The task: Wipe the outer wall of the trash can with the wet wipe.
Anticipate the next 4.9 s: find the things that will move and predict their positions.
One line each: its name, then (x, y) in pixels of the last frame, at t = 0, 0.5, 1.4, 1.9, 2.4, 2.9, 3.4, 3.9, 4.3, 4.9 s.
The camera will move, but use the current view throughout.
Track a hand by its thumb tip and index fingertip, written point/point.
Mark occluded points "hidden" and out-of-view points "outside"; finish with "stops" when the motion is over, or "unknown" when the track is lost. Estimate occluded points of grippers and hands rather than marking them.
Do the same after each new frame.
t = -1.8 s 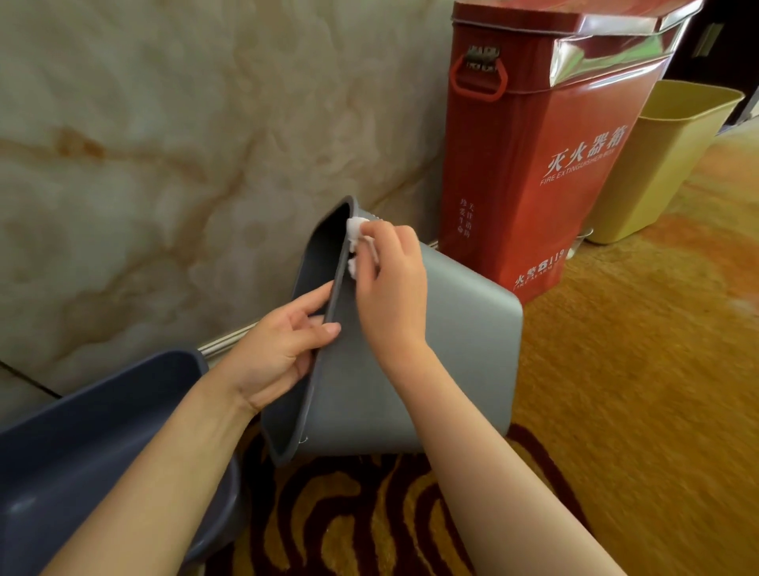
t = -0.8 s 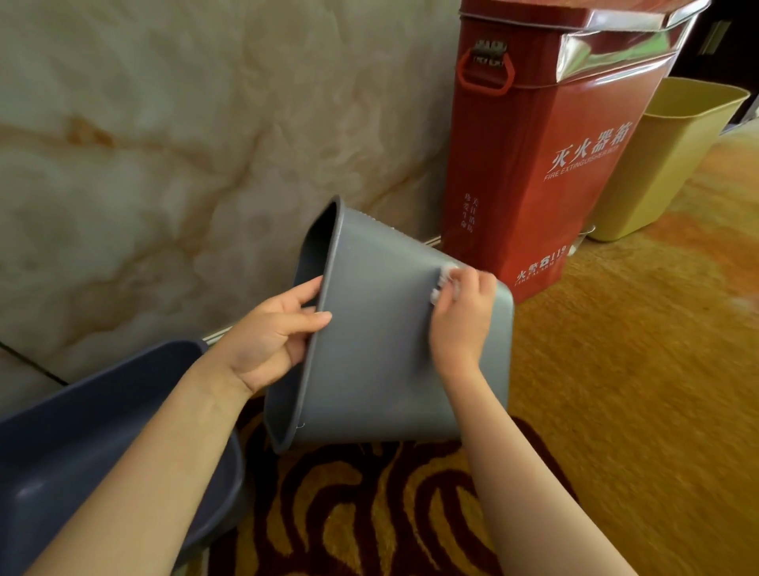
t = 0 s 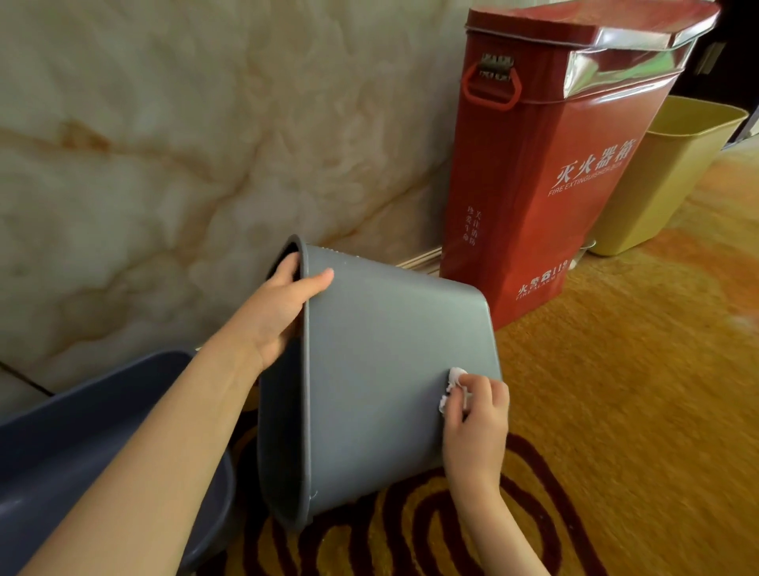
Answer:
gray plastic trash can: (374, 374) (368, 408) (364, 351) (360, 354) (357, 352) (368, 353) (376, 357) (383, 360) (377, 356) (372, 358)
crumpled white wet wipe: (453, 387) (454, 299) (462, 297) (471, 306) (369, 350) (485, 325) (378, 319) (335, 288) (457, 293) (383, 321)
left hand: (333, 273)/(333, 254) (304, 264)/(308, 269) (305, 267)/(333, 276) (301, 273)/(334, 278) (308, 259)/(339, 268) (303, 273)/(328, 269) (300, 277)/(332, 273) (316, 279)/(352, 280) (298, 291)/(332, 288) (303, 284)/(339, 283)
right hand: (454, 385)/(454, 381) (456, 306)/(449, 298) (468, 299)/(463, 287) (482, 300)/(473, 298) (378, 351)/(374, 340) (491, 320)/(489, 316) (391, 310)/(383, 309) (351, 280)/(341, 279) (469, 287)/(463, 284) (390, 320)/(387, 310)

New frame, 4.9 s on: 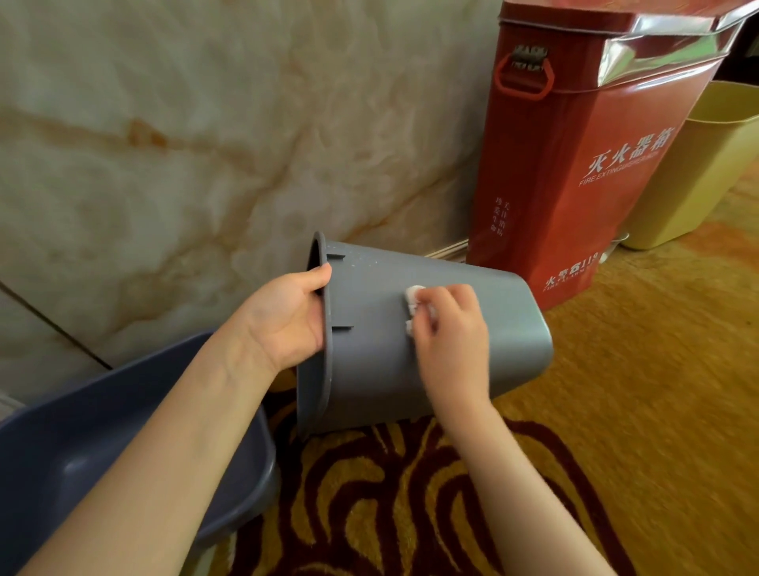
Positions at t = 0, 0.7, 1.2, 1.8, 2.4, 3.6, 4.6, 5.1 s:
gray plastic trash can: (403, 338) (416, 344) (424, 356) (456, 367) (441, 358) (438, 343) (424, 342) (407, 328)
crumpled white wet wipe: (414, 304) (452, 261) (523, 308) (373, 282) (569, 363) (590, 374) (483, 345) (474, 387)
left hand: (340, 268)/(372, 268) (329, 256)/(365, 266) (341, 258)/(372, 273) (361, 246)/(409, 274) (369, 245)/(399, 273) (353, 233)/(371, 255) (351, 214)/(360, 255) (359, 263)/(378, 284)
right hand: (420, 303)/(418, 294) (465, 264)/(458, 257) (536, 305)/(532, 299) (387, 262)/(374, 253) (577, 364)/(579, 351) (605, 376)/(601, 369) (486, 345)/(483, 331) (482, 383)/(477, 380)

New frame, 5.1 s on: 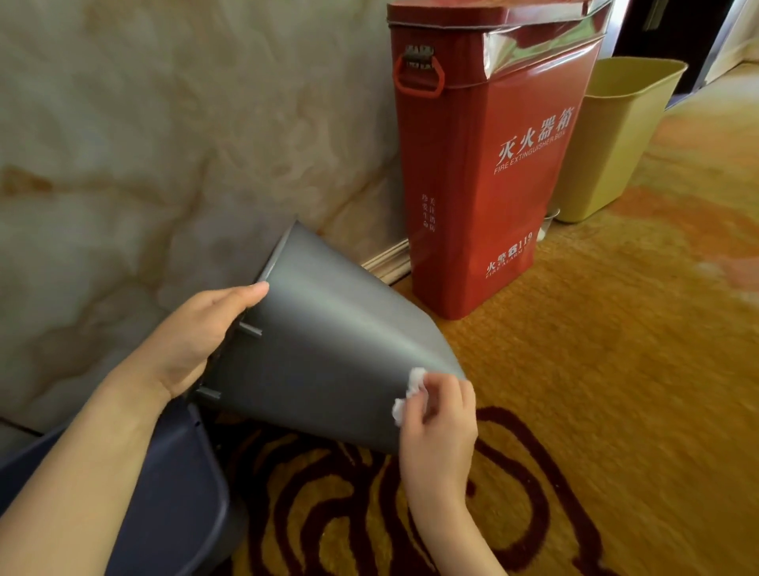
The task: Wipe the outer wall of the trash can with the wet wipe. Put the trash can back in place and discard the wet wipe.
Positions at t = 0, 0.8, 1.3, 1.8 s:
gray plastic trash can: (332, 344) (338, 343) (349, 341) (337, 332)
crumpled white wet wipe: (410, 391) (421, 347) (454, 388) (441, 329)
left hand: (270, 287)/(295, 305) (323, 294)/(318, 327) (335, 314)/(356, 318) (226, 359)/(235, 367)
right hand: (418, 385)/(411, 384) (432, 349)/(426, 338) (461, 376)/(458, 377) (446, 327)/(441, 322)

